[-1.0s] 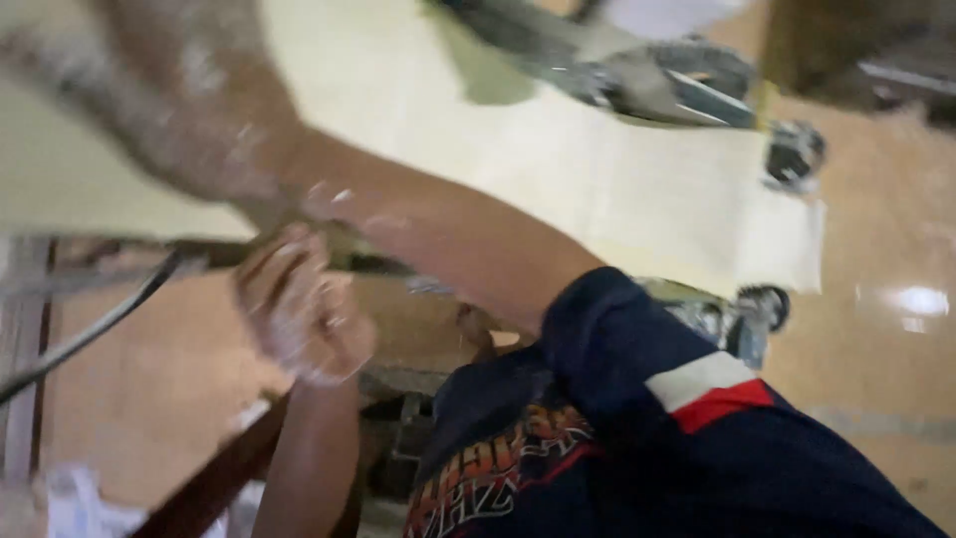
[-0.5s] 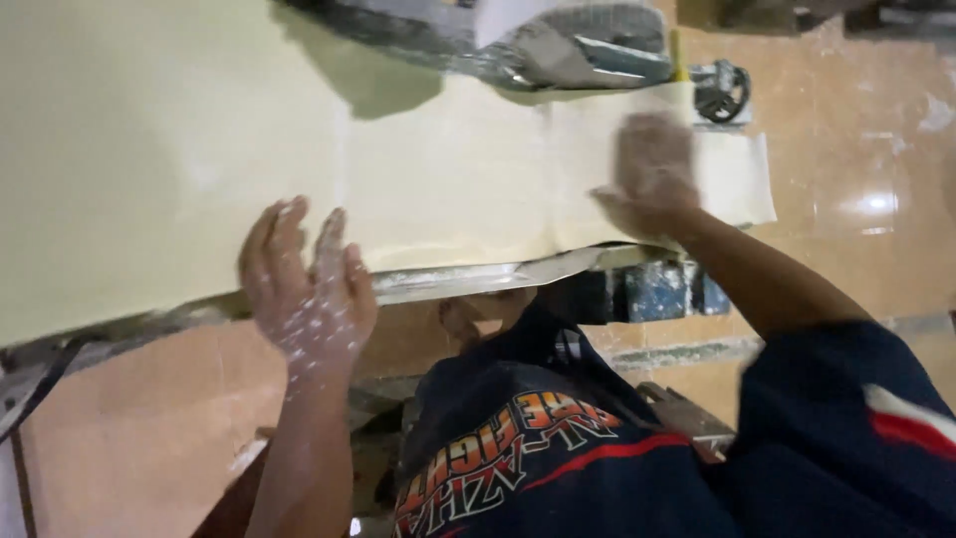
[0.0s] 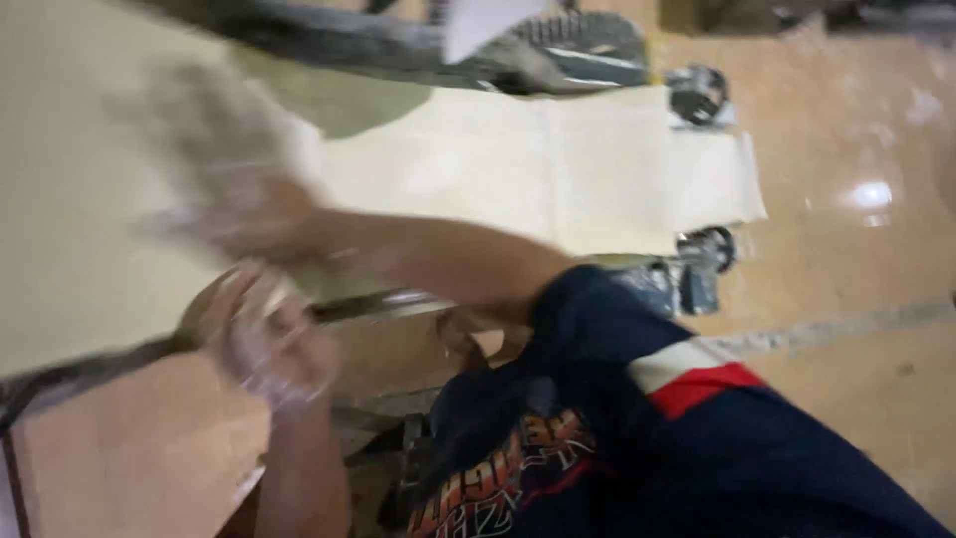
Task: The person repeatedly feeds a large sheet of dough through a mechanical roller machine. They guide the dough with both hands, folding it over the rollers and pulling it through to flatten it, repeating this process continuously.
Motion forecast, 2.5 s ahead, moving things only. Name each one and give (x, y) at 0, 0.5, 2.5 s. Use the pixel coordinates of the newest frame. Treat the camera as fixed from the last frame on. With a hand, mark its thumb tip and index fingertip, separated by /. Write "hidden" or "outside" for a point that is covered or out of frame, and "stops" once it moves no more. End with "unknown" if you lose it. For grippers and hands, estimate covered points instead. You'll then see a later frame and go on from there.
large pale dough sheet: (388, 172) (503, 183) (699, 178)
left hand: (281, 299)/(270, 279) (507, 272)/(491, 255) (596, 290)/(572, 315)
right hand: (156, 229)/(157, 123) (520, 212)/(515, 142) (748, 197)/(772, 187)

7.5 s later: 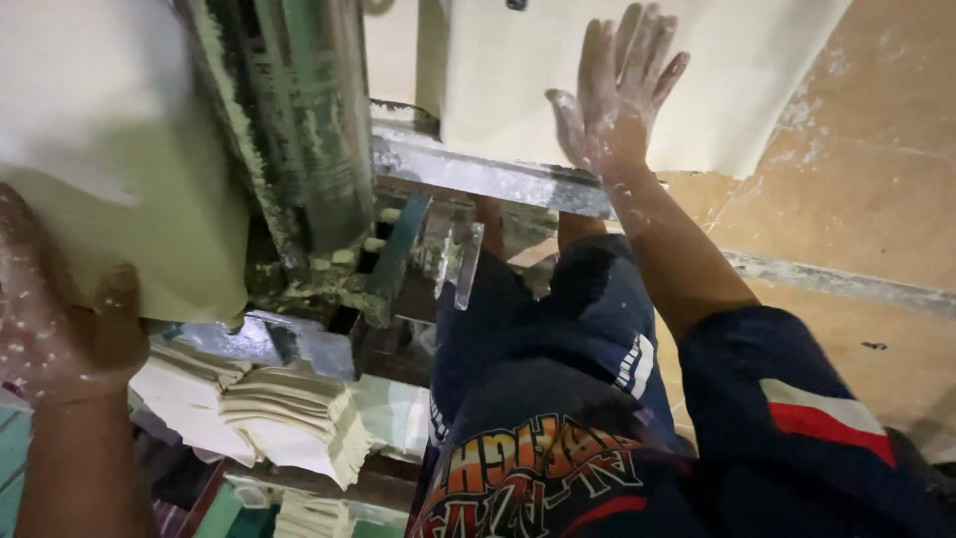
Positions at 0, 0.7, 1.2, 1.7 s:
large pale dough sheet: (545, 75) (76, 164) (79, 152) (88, 130)
right hand: (563, 87)/(621, 20) (396, 53)/(407, 20) (365, 33)/(364, 25) (473, 74)/(491, 55)

